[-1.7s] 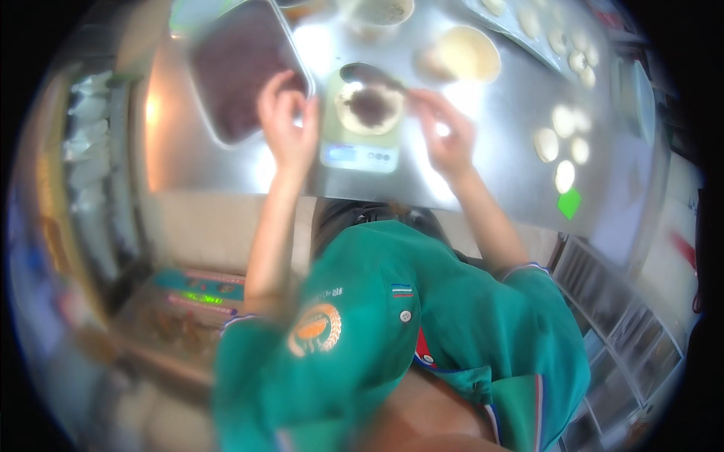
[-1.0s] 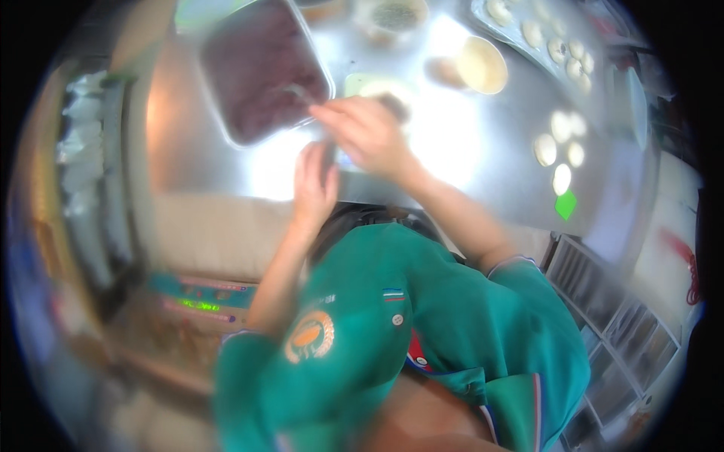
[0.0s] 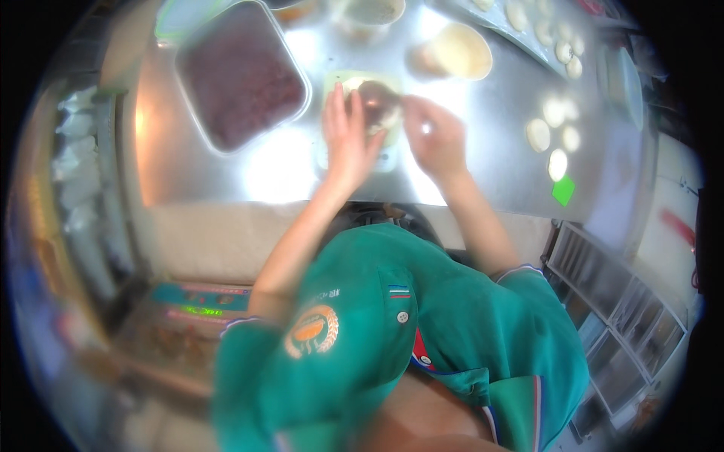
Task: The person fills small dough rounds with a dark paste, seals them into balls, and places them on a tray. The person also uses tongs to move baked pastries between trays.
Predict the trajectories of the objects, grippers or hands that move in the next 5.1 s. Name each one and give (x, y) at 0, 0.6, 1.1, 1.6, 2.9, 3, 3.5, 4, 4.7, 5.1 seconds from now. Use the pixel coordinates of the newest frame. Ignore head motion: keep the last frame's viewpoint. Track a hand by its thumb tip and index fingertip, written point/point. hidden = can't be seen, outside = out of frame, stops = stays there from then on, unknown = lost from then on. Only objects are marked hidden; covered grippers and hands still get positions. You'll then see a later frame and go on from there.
metal spoon: (390, 101) (275, 86) (275, 84) (275, 84) (284, 85) stops
dough round with dark paste filling: (372, 105) (377, 97) (377, 97) (375, 96) (281, 178) (280, 187) (331, 151) (348, 124) (362, 116) (368, 114)
left hand: (380, 131)/(356, 90) (291, 160)/(253, 131) (343, 137)/(329, 113) (353, 100)/(344, 97) (245, 175)/(266, 148) (241, 185)/(261, 158) (287, 145)/(313, 127) (305, 112)/(344, 92) (328, 94)/(360, 77) (338, 90)/(368, 81)
right hand: (410, 107)/(408, 99) (308, 86)/(312, 64) (426, 121)/(424, 118) (412, 93)/(417, 93) (332, 63)/(329, 59) (333, 68)/(329, 66) (354, 137)/(347, 132) (394, 113)/(398, 106) (397, 97)/(403, 92) (395, 98)/(399, 93)

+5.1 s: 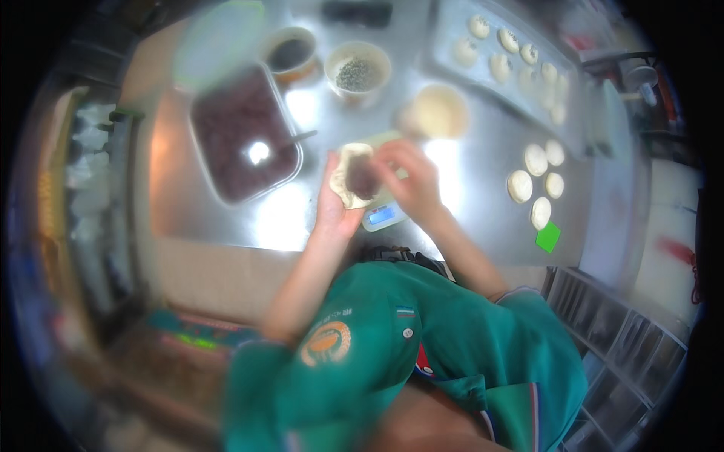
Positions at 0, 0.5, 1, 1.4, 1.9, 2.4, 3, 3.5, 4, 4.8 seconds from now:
dough round with dark paste filling: (358, 175) (360, 177) (362, 178) (363, 186) (360, 198) (368, 192) (372, 180) (381, 171) stops
left hand: (329, 154)/(356, 147) (337, 152)/(360, 146) (341, 146)/(371, 150) (347, 151)/(368, 158) (353, 156)/(371, 166) (331, 143)/(378, 154) (353, 142)/(378, 152) (326, 135)/(379, 136) (363, 139)/(391, 150) (354, 133)/(391, 139)
right hand: (375, 165)/(379, 161) (378, 168)/(378, 162) (375, 173)/(376, 168) (376, 178)/(374, 170) (369, 199)/(368, 193) (383, 191)/(378, 181) (382, 180)/(380, 172) (393, 183)/(391, 168) (394, 187)/(390, 175) (395, 172)/(395, 162)

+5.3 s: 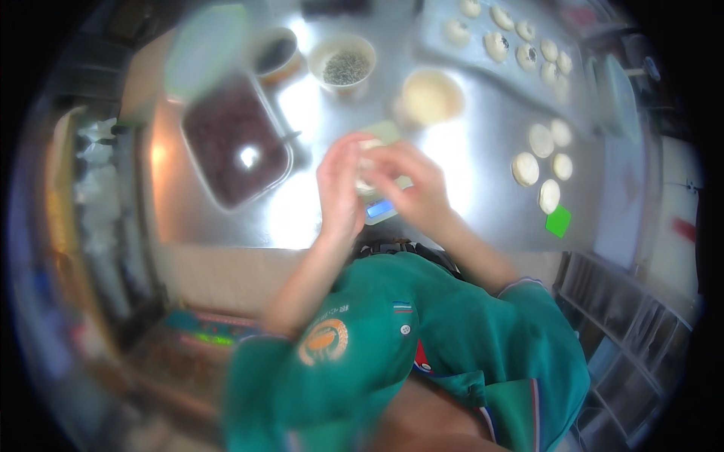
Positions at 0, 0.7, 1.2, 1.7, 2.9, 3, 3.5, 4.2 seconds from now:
dough round with dark paste filling: (370, 165) (367, 154) (368, 157) (373, 180) (406, 171) (407, 166) (416, 184) (412, 110)
left hand: (343, 141)/(369, 135) (325, 139)/(362, 122) (347, 143)/(361, 126) (355, 148)/(384, 149) (361, 160)/(392, 144) (367, 164)/(399, 150) (363, 149)/(409, 135) (407, 76)/(418, 86)
right hand: (372, 172)/(368, 163) (381, 165)/(385, 151) (386, 168)/(386, 158) (394, 182)/(382, 172) (433, 162)/(430, 136) (402, 174)/(418, 134) (400, 202)/(416, 146) (439, 176)/(436, 170)

